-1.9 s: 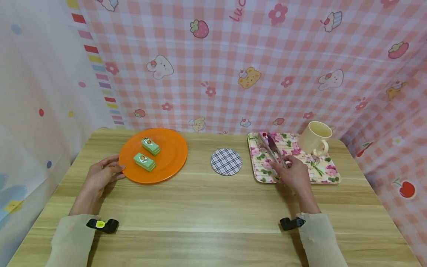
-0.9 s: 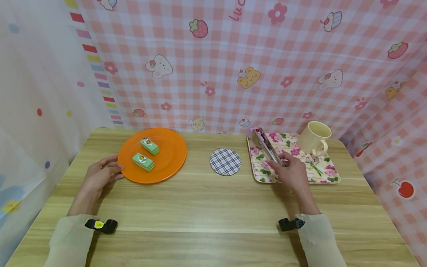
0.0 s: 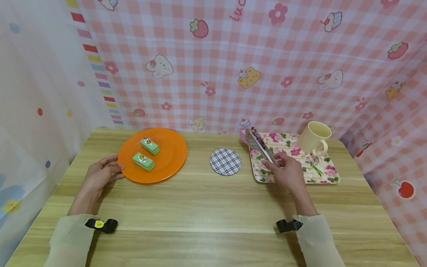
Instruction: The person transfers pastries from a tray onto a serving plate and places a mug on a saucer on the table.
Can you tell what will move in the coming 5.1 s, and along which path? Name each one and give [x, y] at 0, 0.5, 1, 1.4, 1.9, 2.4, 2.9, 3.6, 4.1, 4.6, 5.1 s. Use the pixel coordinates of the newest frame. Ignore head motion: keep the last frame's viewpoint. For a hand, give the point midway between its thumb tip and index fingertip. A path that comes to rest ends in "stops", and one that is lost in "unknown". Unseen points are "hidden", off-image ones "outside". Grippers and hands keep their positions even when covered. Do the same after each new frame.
pink cake slice: [248, 136] [239, 136] [227, 137] [217, 141] [200, 146] [183, 150] [172, 147] [165, 143] [166, 146] stops
metal tongs: [271, 159] [265, 159] [255, 160] [246, 164] [230, 168] [212, 168] [200, 164] [187, 160] [186, 163] [189, 164] [196, 166]
right hand: [263, 159] [256, 161] [247, 163] [238, 166] [224, 172] [207, 172] [195, 167] [183, 162] [182, 165] [186, 167] [192, 170]

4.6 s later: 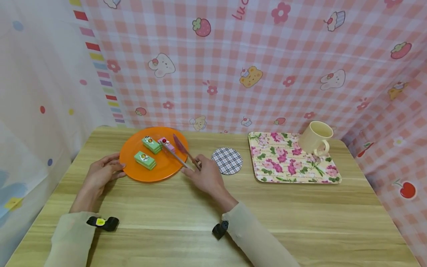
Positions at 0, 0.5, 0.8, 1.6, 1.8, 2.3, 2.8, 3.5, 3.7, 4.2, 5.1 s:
metal tongs: [191, 163] [197, 165] [201, 166] [216, 166] [219, 166] [226, 165] [239, 164] [258, 162] [263, 163] [275, 162] [299, 165]
right hand: [187, 166] [194, 169] [198, 168] [210, 168] [214, 168] [221, 167] [232, 167] [250, 165] [255, 165] [267, 162] [291, 165]

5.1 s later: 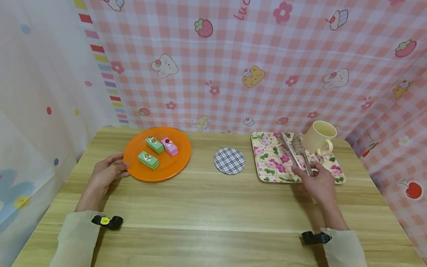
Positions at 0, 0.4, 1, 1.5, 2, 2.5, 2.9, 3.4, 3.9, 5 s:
metal tongs: [302, 165] [308, 168] [312, 179] [312, 183] [311, 185] [312, 188] stops
left hand: [130, 158] [130, 158] [130, 158] [130, 157] [130, 158] [130, 157] [123, 155] [132, 148] [154, 151] [196, 162]
right hand: [294, 165] [300, 170] [303, 179] [306, 181] [306, 185] [309, 181] [309, 175] [320, 162] [326, 150] [318, 145]

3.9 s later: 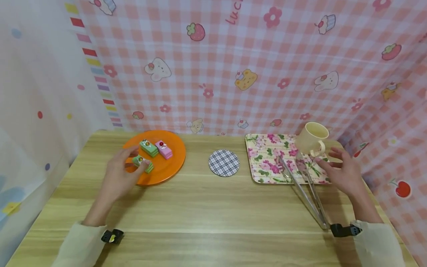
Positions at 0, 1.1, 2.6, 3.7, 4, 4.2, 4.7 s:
cream mug: [312, 139] [312, 138] [318, 132] [291, 136] [282, 139] [275, 141] [259, 145]
left hand: [148, 154] [191, 164] [212, 160] [215, 162] stops
right hand: [318, 151] [311, 146] [318, 138] [297, 144] [287, 147] [280, 149] [265, 153]

